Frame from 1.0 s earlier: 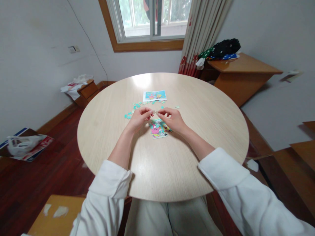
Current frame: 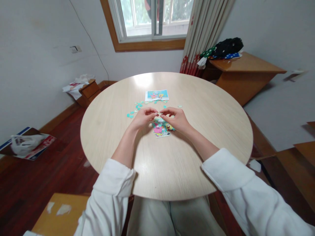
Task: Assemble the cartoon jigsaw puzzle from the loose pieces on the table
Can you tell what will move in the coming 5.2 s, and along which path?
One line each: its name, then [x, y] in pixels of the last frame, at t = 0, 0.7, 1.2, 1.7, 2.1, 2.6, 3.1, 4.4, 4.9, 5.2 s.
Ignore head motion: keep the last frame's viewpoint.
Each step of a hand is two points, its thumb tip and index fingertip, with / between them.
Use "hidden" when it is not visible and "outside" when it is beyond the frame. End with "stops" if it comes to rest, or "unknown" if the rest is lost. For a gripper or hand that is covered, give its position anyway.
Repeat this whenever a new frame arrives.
small multicolored puzzle piece: [159, 114] [159, 115] [160, 117] [161, 119] [161, 119] [161, 118] [161, 118] [164, 119] [162, 121] [162, 122]
partly assembled cartoon puzzle: [162, 128] [162, 128] [162, 128] [162, 128] [162, 128] [162, 128] [162, 128] [158, 123] stops
left hand: [160, 115]/[157, 115] [160, 116]/[157, 115] [160, 116]/[157, 115] [162, 118]/[157, 115] [161, 119]/[156, 117] [161, 118]/[155, 116] [160, 118]/[155, 116] [157, 123]/[157, 122] [156, 122]/[159, 120] [155, 122]/[160, 120]
right hand: [161, 116]/[159, 115] [161, 118]/[158, 115] [161, 120]/[158, 115] [160, 122]/[163, 119] [161, 122]/[161, 120] [162, 121]/[159, 115] [161, 121]/[160, 116] [162, 117]/[163, 120] [163, 122]/[162, 123] [162, 123]/[163, 124]

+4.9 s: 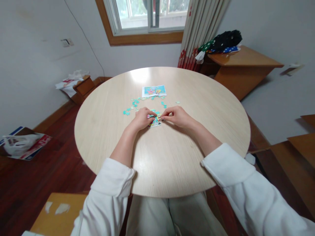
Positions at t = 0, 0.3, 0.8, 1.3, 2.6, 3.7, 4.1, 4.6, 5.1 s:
left hand: [153, 118]/[157, 117] [153, 118]/[158, 117] [152, 118]/[157, 116] [152, 118]/[157, 116] [159, 113]/[156, 115] [161, 114]/[157, 117] [160, 115]/[155, 118] stops
right hand: [160, 118]/[160, 120] [160, 120]/[160, 121] [162, 124]/[162, 124] [162, 124]/[163, 124] [157, 116]/[159, 117] [158, 112]/[161, 116] [159, 111]/[163, 117] [158, 112]/[161, 115] [158, 118]/[155, 112]

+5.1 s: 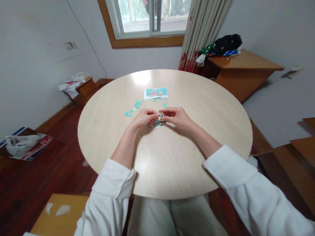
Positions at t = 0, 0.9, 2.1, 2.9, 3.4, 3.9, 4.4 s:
small multicolored puzzle piece: [160, 115] [161, 116] [168, 110] [166, 113] [164, 117] [162, 121] [161, 122]
left hand: [160, 116]/[158, 119] [159, 115]/[156, 117] [142, 105]/[137, 109] [151, 106]/[147, 112] [155, 113]/[154, 112] [158, 121]/[159, 115] [159, 122]/[160, 118]
right hand: [159, 119]/[157, 114] [161, 118]/[160, 115] [168, 111]/[167, 109] [162, 115]/[163, 114] [162, 119]/[161, 118] [162, 122]/[162, 122] [161, 123]/[161, 123]

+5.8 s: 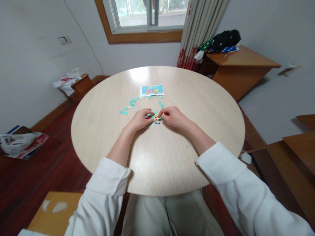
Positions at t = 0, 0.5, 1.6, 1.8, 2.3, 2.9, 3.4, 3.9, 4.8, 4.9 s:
left hand: [154, 120]/[155, 116] [154, 119]/[157, 117] [120, 106]/[119, 106] stops
right hand: [163, 117]/[157, 120] [163, 118]/[159, 121] [165, 105]/[163, 105] [162, 107]/[163, 106] [163, 107]/[162, 107] [162, 107]/[162, 107] [163, 107]/[161, 105] stops

